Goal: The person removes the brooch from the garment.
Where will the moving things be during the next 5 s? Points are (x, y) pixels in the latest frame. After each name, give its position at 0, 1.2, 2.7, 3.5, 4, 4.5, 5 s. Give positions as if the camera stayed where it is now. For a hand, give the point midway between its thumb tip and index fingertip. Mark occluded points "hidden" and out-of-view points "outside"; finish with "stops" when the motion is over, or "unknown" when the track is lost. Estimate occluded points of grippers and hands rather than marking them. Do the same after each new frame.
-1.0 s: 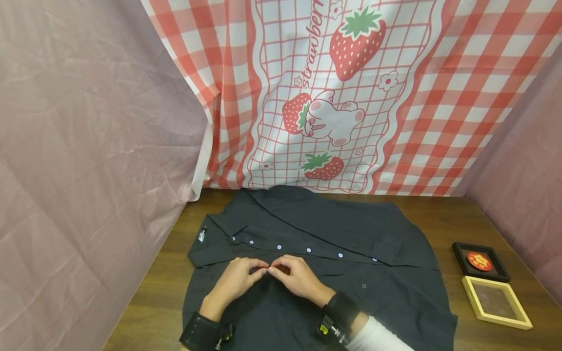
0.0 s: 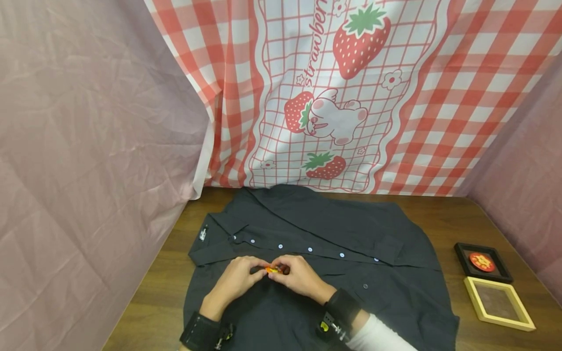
round orange brooch: (275, 269) (278, 271) (285, 270) (288, 267) (290, 265) (293, 261) (299, 257)
right hand: (274, 271) (277, 274) (285, 273) (288, 269) (291, 268) (293, 264) (298, 261)

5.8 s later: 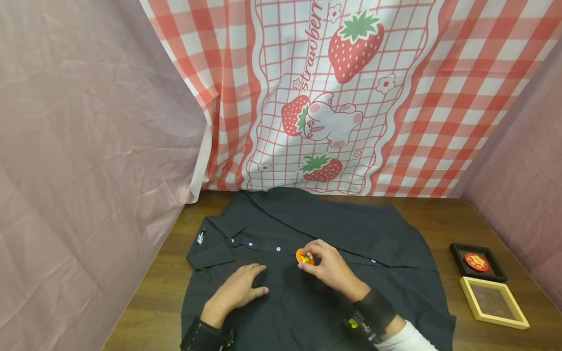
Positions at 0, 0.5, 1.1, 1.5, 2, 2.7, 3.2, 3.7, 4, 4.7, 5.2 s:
round orange brooch: (305, 257) (310, 256) (319, 253) (324, 254) (331, 252) (344, 252) (352, 252) (361, 252) (364, 252) (375, 253) (382, 253)
right hand: (304, 260) (309, 258) (318, 255) (323, 255) (329, 255) (343, 253) (350, 253) (358, 253) (362, 253) (374, 253) (380, 252)

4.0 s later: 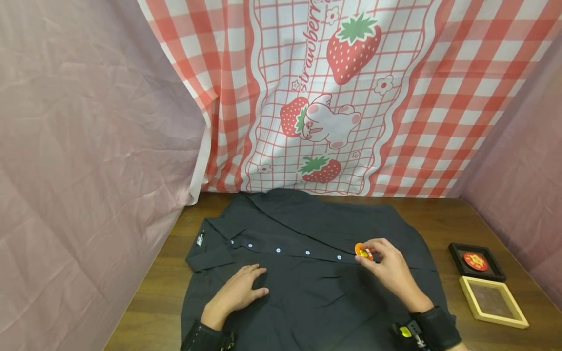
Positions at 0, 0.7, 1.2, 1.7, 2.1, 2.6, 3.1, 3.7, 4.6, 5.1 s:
round orange brooch: (364, 253) (374, 254) (382, 253) (392, 252) (402, 253) (411, 255) (417, 258) (431, 260) (458, 263) (472, 269)
right hand: (362, 253) (373, 253) (380, 252) (390, 251) (400, 251) (410, 254) (415, 256) (428, 257) (458, 260) (473, 266)

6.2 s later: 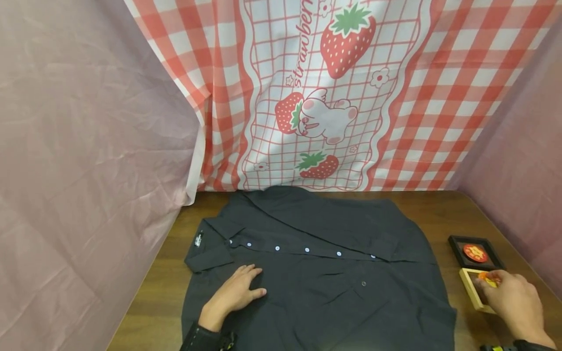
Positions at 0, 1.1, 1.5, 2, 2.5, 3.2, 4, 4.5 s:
right hand: (486, 279) (484, 285) (485, 285) (486, 283) (489, 283) (489, 282) (479, 272) (472, 262)

